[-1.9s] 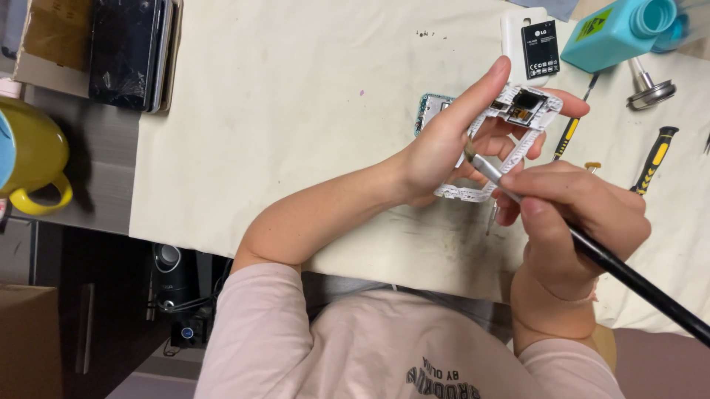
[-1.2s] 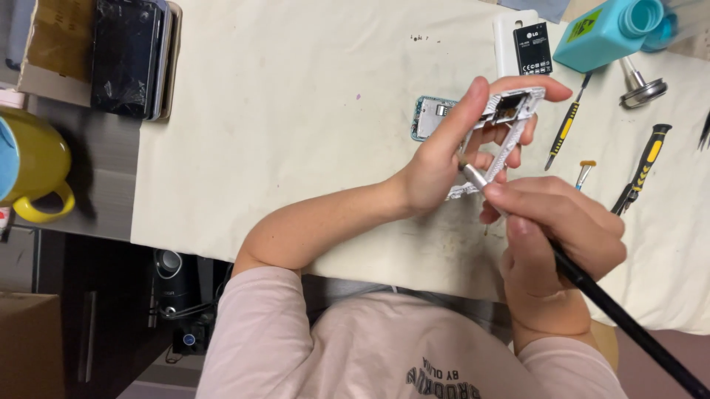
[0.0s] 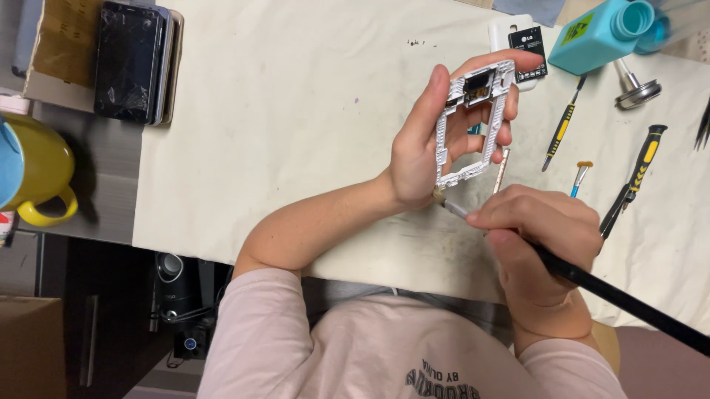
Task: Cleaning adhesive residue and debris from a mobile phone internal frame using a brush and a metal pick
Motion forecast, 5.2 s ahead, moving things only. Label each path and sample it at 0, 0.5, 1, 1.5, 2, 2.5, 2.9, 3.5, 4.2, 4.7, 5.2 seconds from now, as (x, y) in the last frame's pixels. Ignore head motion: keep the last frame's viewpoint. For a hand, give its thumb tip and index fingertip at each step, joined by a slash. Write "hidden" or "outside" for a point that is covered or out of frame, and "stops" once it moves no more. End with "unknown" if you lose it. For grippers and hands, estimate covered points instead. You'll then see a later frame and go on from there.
white phone internal frame: (472, 125) (476, 131) (482, 135) (487, 138) (479, 130) (477, 128) (474, 122) (434, 98) (404, 77) (443, 81) (458, 100)
long black-handled brush: (575, 275) (571, 237) (600, 244) (604, 251) (607, 261) (597, 250) (600, 245) (593, 219) (653, 235) (709, 235) (676, 223)
left hand: (446, 65)/(532, 64) (458, 84)/(531, 97) (463, 98)/(531, 97) (474, 102)/(536, 115) (456, 89)/(523, 98) (457, 87)/(516, 93) (450, 76)/(513, 91) (382, 29)/(484, 52) (345, 8)/(414, 60) (422, 43)/(428, 54) (450, 66)/(430, 80)
right hand: (494, 223)/(478, 228) (540, 157)/(542, 143) (551, 166)/(550, 136) (569, 168)/(560, 144) (560, 185)/(545, 169) (550, 162)/(537, 145) (531, 167)/(511, 159) (517, 196)/(492, 169) (591, 185)/(583, 160) outside/(709, 224) (657, 230)/(654, 261)

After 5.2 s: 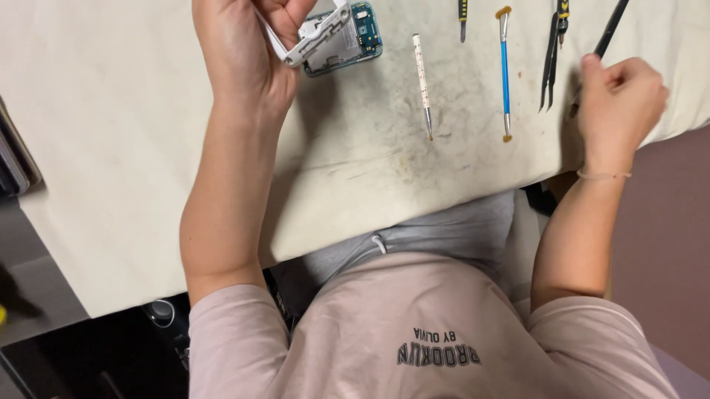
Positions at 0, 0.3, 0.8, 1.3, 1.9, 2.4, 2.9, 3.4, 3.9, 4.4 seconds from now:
white phone internal frame: (297, 16) (305, 5) outside outside outside outside outside (244, 42) (247, 59) (262, 60)
long black-handled brush: (605, 42) (592, 27) stops
blue double-ended brush: (505, 75) (499, 76) hidden hidden outside outside outside (411, 42) (414, 77) (397, 125)
left hand: outside/(249, 7) outside outside outside outside outside outside (173, 45)/outside (170, 55)/outside (208, 39)/outside
right hand: (594, 59)/(600, 93) (497, 104)/(506, 120) outside outside outside outside outside (362, 23)/outside (375, 50)/(382, 34) (367, 95)/(356, 93)

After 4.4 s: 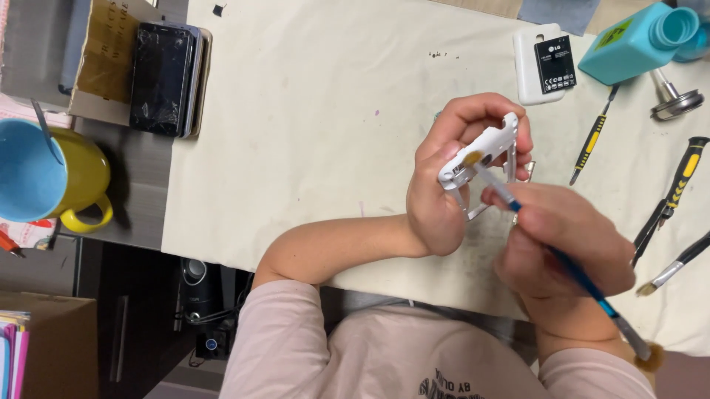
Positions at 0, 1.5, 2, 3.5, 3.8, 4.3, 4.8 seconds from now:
white phone internal frame: (480, 166) (475, 164) (497, 173) (485, 144) (483, 139) (470, 131) (470, 121)
blue double-ended brush: (560, 257) (572, 253) (577, 258) (678, 165) (673, 113) (532, 388) (538, 395)
left hand: (457, 141)/(511, 120) (451, 125)/(509, 107) (485, 124)/(535, 124) (452, 63)/(552, 94) (450, 60)/(553, 96) (439, 50)/(533, 77) (429, 49)/(522, 71)
right hand: (529, 216)/(529, 215) (547, 202)/(540, 209) (538, 201)/(529, 225) (699, 206)/(648, 177) outside/(672, 167) (523, 390)/(528, 396) (543, 383)/outside

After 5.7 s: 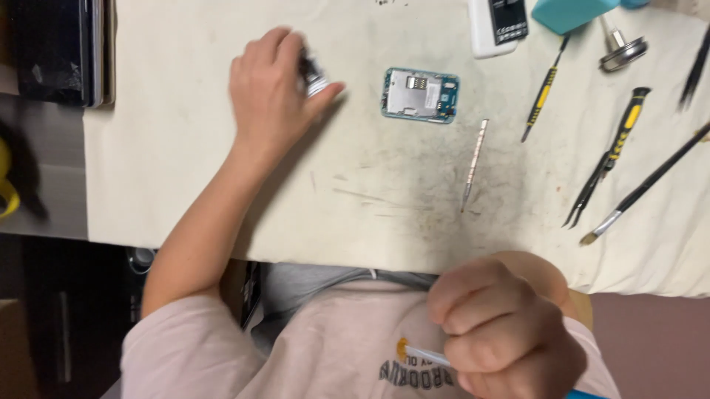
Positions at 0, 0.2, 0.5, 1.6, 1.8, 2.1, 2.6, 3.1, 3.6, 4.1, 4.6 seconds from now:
white phone internal frame: (312, 75) (292, 124) (300, 92) (342, 218) (371, 166) (445, 122) (434, 136) (444, 131) (451, 126) (450, 115) (443, 119)
blue double-ended brush: (521, 379) (569, 316) (578, 191) stops
clear pink glitter-handled brush: (475, 164) (475, 164) (475, 164) (492, 142) (603, 160) (631, 162) (577, 181) (581, 181) (564, 196) (529, 206) (503, 221)
left hand: (343, 89)/(299, 54) (309, 129)/(282, 84) (316, 97)/(296, 48) (385, 241)/(382, 195) (358, 181)/(380, 137) (386, 37)/(504, 19) (402, 85)/(506, 58) (414, 84)/(518, 65) (414, 80)/(521, 30) (421, 83)/(516, 28) (422, 80)/(506, 51)
right hand: (455, 373)/(491, 380) (493, 329)/(473, 320) (559, 176)/(569, 222) (489, 161)/(489, 167) (539, 143)/(554, 148) (604, 132)/(604, 96) (542, 131)/(561, 131) (555, 139)/(577, 137) (541, 159)/(564, 156) (499, 174)/(521, 171) (468, 192)/(488, 183)

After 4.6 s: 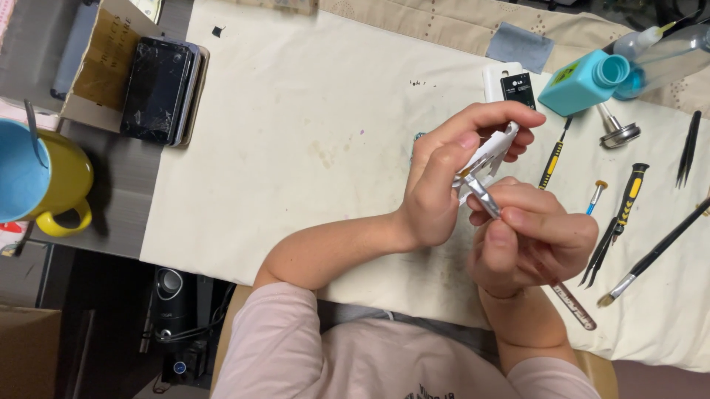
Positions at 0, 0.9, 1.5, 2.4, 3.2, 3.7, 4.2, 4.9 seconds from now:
white phone internal frame: (485, 164) (481, 163) (476, 164) (471, 159) (476, 162) (476, 166) (478, 170) (484, 173)
clear pink glitter-handled brush: (528, 250) (528, 240) (535, 234) (504, 252) (523, 252) (534, 249) (550, 245) (576, 242)
left hand: (472, 136)/(531, 122) (466, 126)/(526, 121) (465, 120)/(525, 116) (458, 119)/(518, 116) (460, 118)/(523, 116) (462, 118)/(529, 121) (465, 119)/(532, 126) (467, 120)/(543, 135)
right hand: (502, 220)/(518, 214) (499, 215)/(515, 206) (512, 200)/(528, 200) (471, 224)/(481, 215) (494, 220)/(504, 210) (505, 212)/(520, 206) (532, 205)/(543, 207) (557, 202)/(571, 198)

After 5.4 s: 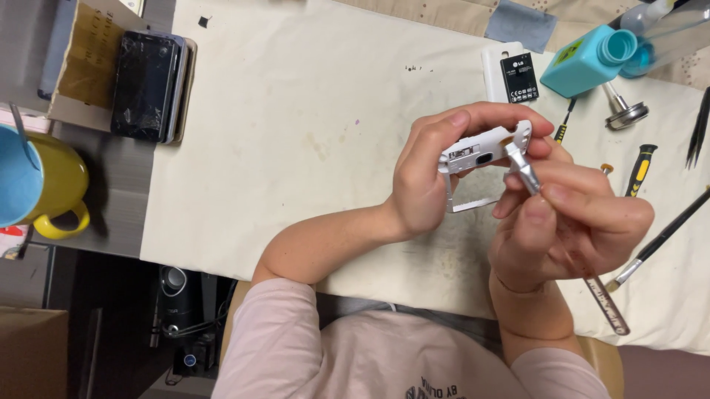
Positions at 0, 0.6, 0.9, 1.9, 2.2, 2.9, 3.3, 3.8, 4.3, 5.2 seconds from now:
white phone internal frame: (483, 165) (481, 162) (478, 162) (467, 151) (462, 145) (440, 127) (433, 124) (428, 120) (426, 117) (450, 136)
clear pink glitter-handled brush: (566, 236) (611, 219) (617, 230) (603, 236) (601, 236) (600, 240) (588, 243) (567, 239) (546, 248) (542, 251)
left hand: (470, 117)/(538, 126) (480, 91)/(552, 120) (488, 96)/(545, 127) (460, 91)/(519, 104) (444, 80)/(509, 94) (394, 60)/(452, 61) (376, 60)/(435, 54) (368, 57)/(428, 49) (364, 56)/(421, 48) (448, 38)/(481, 89)
right hand: (546, 198)/(564, 200) (582, 166)/(589, 168) (577, 178)/(569, 173) (561, 188)/(550, 184) (558, 196)/(548, 191) (555, 199)/(547, 194) (552, 200)/(545, 192) (532, 198)/(522, 193) (514, 206)/(503, 202) (485, 219)/(471, 221)

